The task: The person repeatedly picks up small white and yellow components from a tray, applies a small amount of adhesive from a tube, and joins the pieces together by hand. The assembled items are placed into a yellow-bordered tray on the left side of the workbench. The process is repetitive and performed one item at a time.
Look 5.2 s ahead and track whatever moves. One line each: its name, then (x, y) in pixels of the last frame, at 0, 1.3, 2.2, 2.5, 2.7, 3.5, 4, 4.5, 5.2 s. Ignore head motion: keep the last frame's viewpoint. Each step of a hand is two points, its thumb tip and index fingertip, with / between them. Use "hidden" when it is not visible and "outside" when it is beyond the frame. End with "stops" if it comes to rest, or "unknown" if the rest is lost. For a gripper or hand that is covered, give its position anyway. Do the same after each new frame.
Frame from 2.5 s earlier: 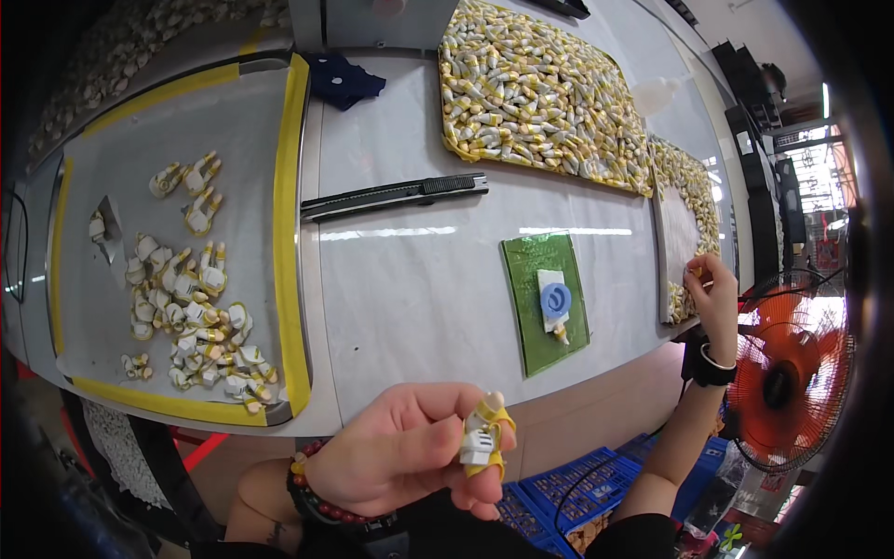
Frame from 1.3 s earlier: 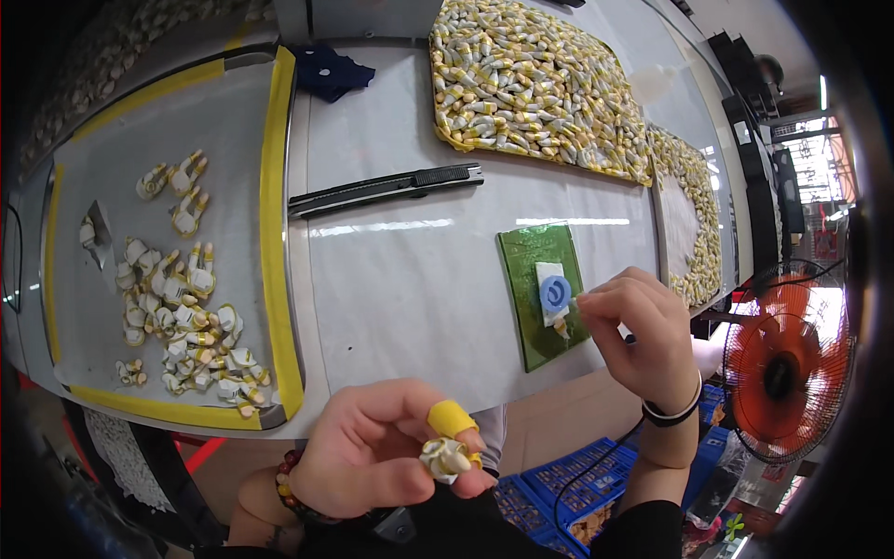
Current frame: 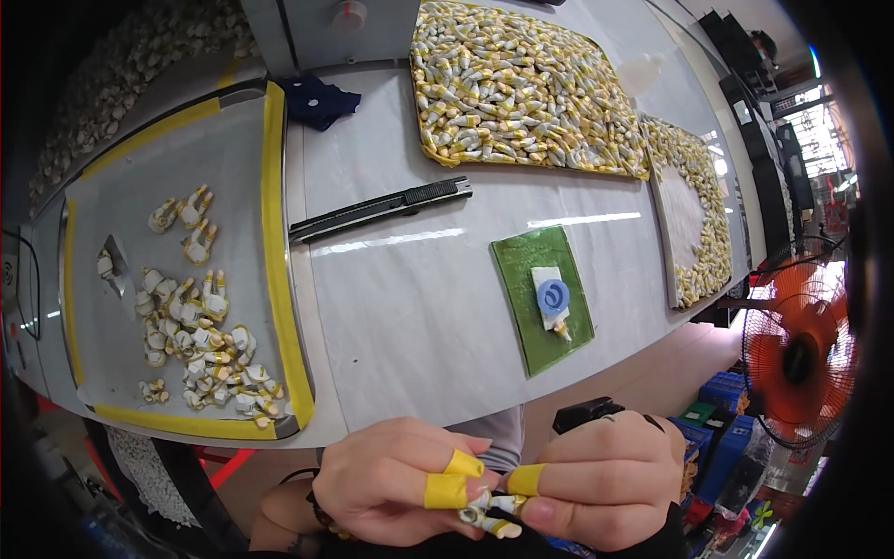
white and yellow figurine torso: (476, 513) (458, 491) (491, 497) (488, 491) (491, 492) (427, 532) hidden hidden hidden
white and yellow figurine arm: (510, 504) (471, 510) (512, 516) (507, 513) (511, 513) hidden hidden hidden hidden
white and yellow figurine torso: hidden hidden hidden hidden hidden hidden (111, 131) (242, 541) (406, 446)
left hand: (477, 523)/(485, 485) (466, 526)/(465, 466) (487, 513)/(493, 487) (478, 523)/(492, 486) (480, 519)/(492, 485) (404, 521)/(394, 492) (113, 141)/(106, 125) (242, 548)/(226, 479) (357, 450)/(439, 422)
right hand: (527, 498)/(533, 502) (500, 513)/(512, 488) (492, 509)/(504, 488) (515, 513)/(520, 488) (509, 515)/(519, 489) (514, 525)/(531, 487) (607, 469)/(632, 423) (659, 177)/(659, 156) (603, 140)/(597, 129)

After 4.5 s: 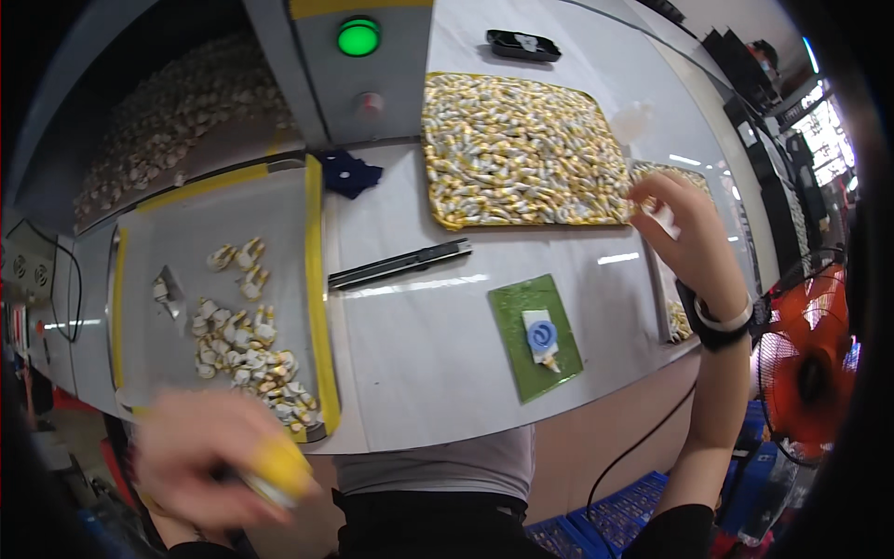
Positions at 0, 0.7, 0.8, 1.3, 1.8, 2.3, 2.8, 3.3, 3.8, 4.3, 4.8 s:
white and yellow figurine torso: (271, 491) (407, 445) (405, 456) (432, 469) (457, 458) (470, 477) (476, 483) (478, 477) (479, 472) (462, 458) (438, 461)
white and yellow figurine arm: hidden (580, 189) (587, 183) (555, 336) (550, 351) (476, 462) (484, 459) (491, 457) (498, 454) (479, 437) (446, 449)
white and yellow figurine arm: hidden hidden hidden hidden hidden hidden hidden hidden hidden (687, 306) (638, 325)
left hand: (269, 497)/(270, 443) (368, 442)/(437, 431) (369, 460)/(435, 432) (409, 491)/(449, 449) (435, 460)/(469, 448) (446, 456)/(483, 476) (459, 459)/(490, 480) unknown
right hand: (642, 222)/(641, 202) (594, 192)/(588, 183) (600, 187)/(591, 175) (585, 349)/(570, 332) (578, 371)/(562, 348) (500, 464)/(488, 460) (501, 463)/(486, 460) (501, 460)/(490, 458) (685, 270)/(692, 238) (690, 310)/(694, 303) (649, 329)/(646, 318)

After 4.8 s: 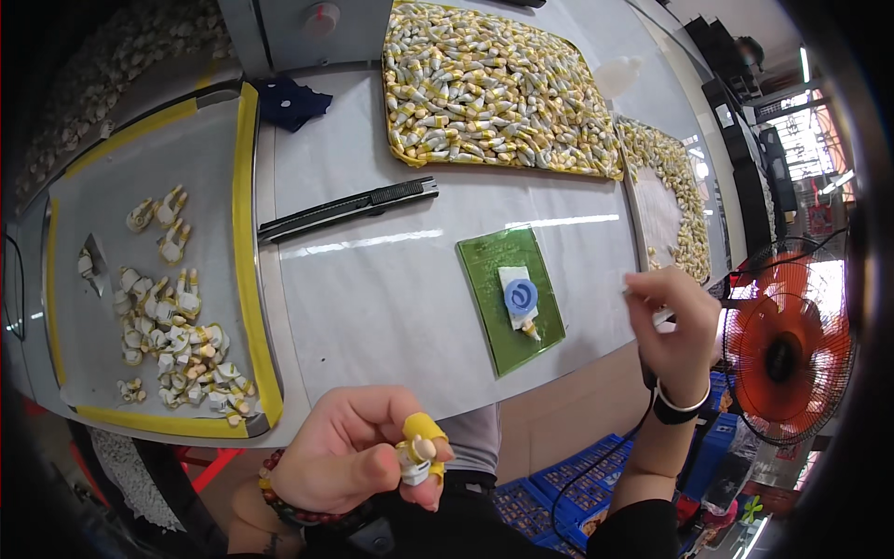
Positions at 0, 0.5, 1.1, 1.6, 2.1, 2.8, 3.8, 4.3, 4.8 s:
white and yellow figurine torso: (413, 464) (400, 472) (441, 507) (459, 511) (463, 511) (438, 489) hidden hidden hidden
white and yellow figurine arm: (422, 449) (412, 465) (472, 519) (478, 523) (479, 525) (446, 514) hidden hidden hidden
white and yellow figurine arm: (626, 289) (533, 305) (503, 495) (471, 502) (472, 501) (463, 498) hidden hidden hidden
white and yellow figurine torso: hidden hidden hidden hidden hidden hidden hidden (89, 114) (150, 244)
left hand: (380, 458)/(431, 448) (367, 474)/(413, 452) (452, 520)/(448, 475) (458, 515)/(433, 493) (461, 516)/(445, 492) (455, 511)/(435, 464) (135, 331)/(116, 256) (94, 122)/(100, 114) (404, 529)/(428, 519)
right hand: (637, 295)/(636, 282) (565, 329)/(551, 301) (504, 479)/(527, 477) (483, 504)/(495, 498) (488, 511)/(491, 502) (480, 515)/(486, 500) (511, 481)/(541, 443) (637, 313)/(655, 307) (568, 171)/(565, 156)

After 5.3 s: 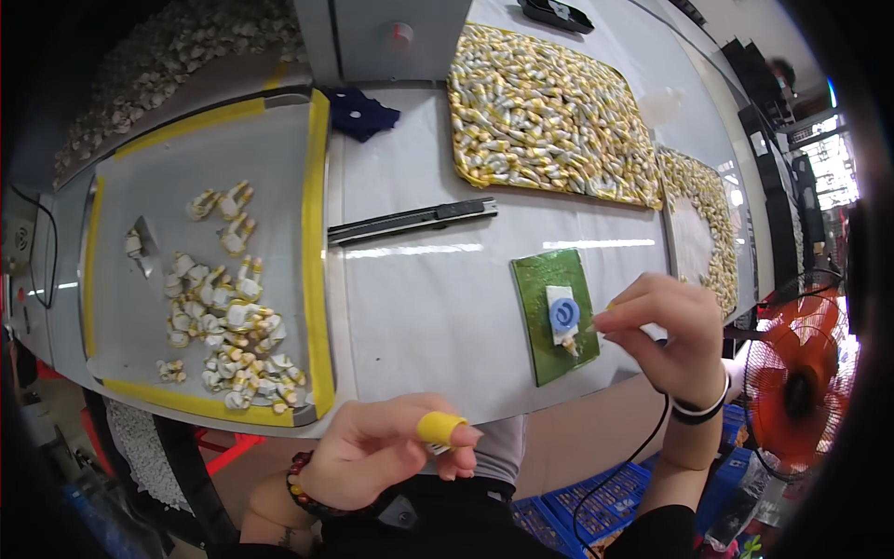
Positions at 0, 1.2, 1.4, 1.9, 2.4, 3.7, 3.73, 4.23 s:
white and yellow figurine torso: (437, 446) (490, 464) (491, 466) (499, 475) (501, 479) (421, 479) (421, 479) (444, 491)
white and yellow figurine arm: (594, 326) (529, 464) (506, 458) (517, 474) (528, 489) (429, 501) (429, 501) (459, 516)
white and yellow figurine arm: hidden hidden hidden hidden hidden (701, 280) (702, 281) (637, 342)
left hand: (411, 447)/(465, 431) (461, 471)/(500, 449) (469, 462)/(489, 456) (483, 457)/(494, 463) (508, 507)/(509, 460) (419, 514)/(414, 444) (418, 514)/(414, 445) (435, 531)/(446, 464)
right hand: (621, 325)/(609, 319) (552, 465)/(554, 453) (533, 465)/(521, 452) (521, 469)/(515, 457) (548, 483)/(547, 483) (704, 287)/(710, 279) (704, 286)/(710, 278) (647, 341)/(646, 324)

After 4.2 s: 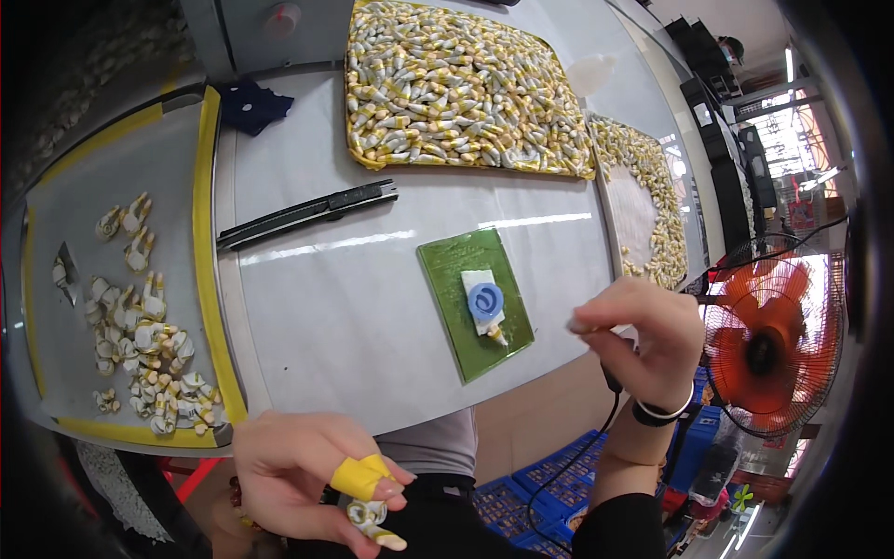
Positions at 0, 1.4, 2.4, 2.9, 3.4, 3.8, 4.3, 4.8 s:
white and yellow figurine torso: (366, 513) (409, 516) (408, 489) (401, 504) (412, 513) (422, 506) hidden hidden
white and yellow figurine arm: (387, 538) (439, 530) (433, 514) (404, 515) (422, 522) (428, 511) hidden hidden
white and yellow figurine arm: (577, 326) (432, 505) (434, 492) (420, 528) (433, 537) (438, 530) hidden hidden
left hand: (362, 557)/(367, 482) (424, 530)/(409, 495) (433, 499)/(391, 474) (400, 519)/(400, 483) (411, 520)/(403, 490) (413, 523)/(410, 490) (136, 413)/(103, 365) (187, 65)/(195, 27)
right hand: (588, 323)/(584, 306) (448, 498)/(460, 499) (435, 499)/(447, 492) (433, 527)/(431, 502) (434, 529)/(426, 508) (443, 528)/(441, 506) (476, 504)/(500, 471) (528, 447)/(553, 432)

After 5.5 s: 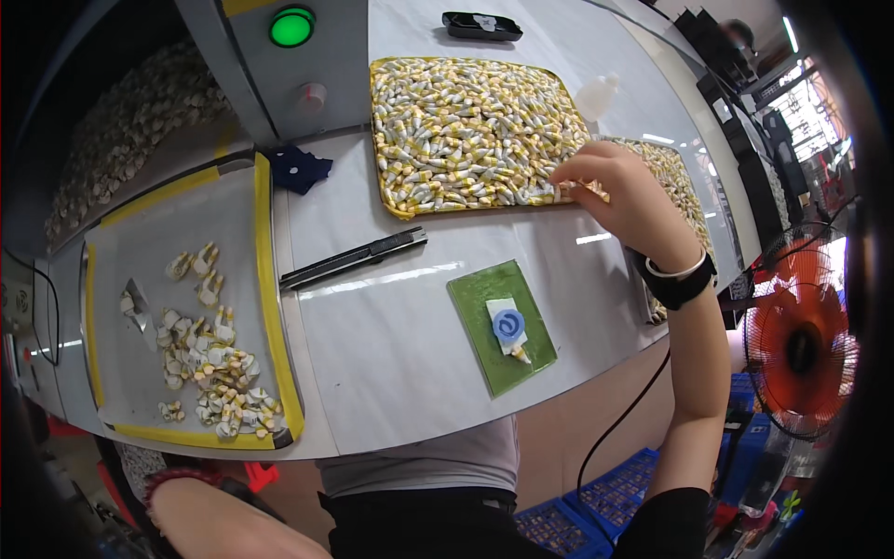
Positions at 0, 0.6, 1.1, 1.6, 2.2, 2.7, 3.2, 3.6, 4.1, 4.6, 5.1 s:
white and yellow figurine torso: hidden hidden (397, 514) (423, 466) (441, 468) (451, 474) (453, 463) (461, 481) (441, 485) (423, 479) (427, 480)
white and yellow figurine arm: hidden (584, 231) (547, 341) (536, 341) (460, 467) (461, 467) (463, 468) (480, 492) (462, 500) (440, 496) (441, 498)
white and yellow figurine arm: hidden hidden hidden hidden hidden hidden hidden hidden hidden (686, 258) (586, 318)
left hand: outside outside (380, 536)/(430, 509) (398, 480)/(434, 458) (417, 463)/(449, 464) (431, 459)/(457, 471) (450, 489)/(461, 446) (459, 504)/(461, 460) (444, 515)/(459, 465) (407, 498)/(435, 465) (414, 506)/(440, 459)
right hand: (587, 194)/(575, 188) (595, 231)/(581, 220) (561, 346)/(547, 325) (566, 348)/(544, 328) (486, 466)/(479, 460) (479, 480)/(458, 462) (482, 464)/(471, 450) (502, 486)/(494, 487) (640, 369)/(649, 352) (687, 265)/(690, 254) (608, 318)/(597, 304)

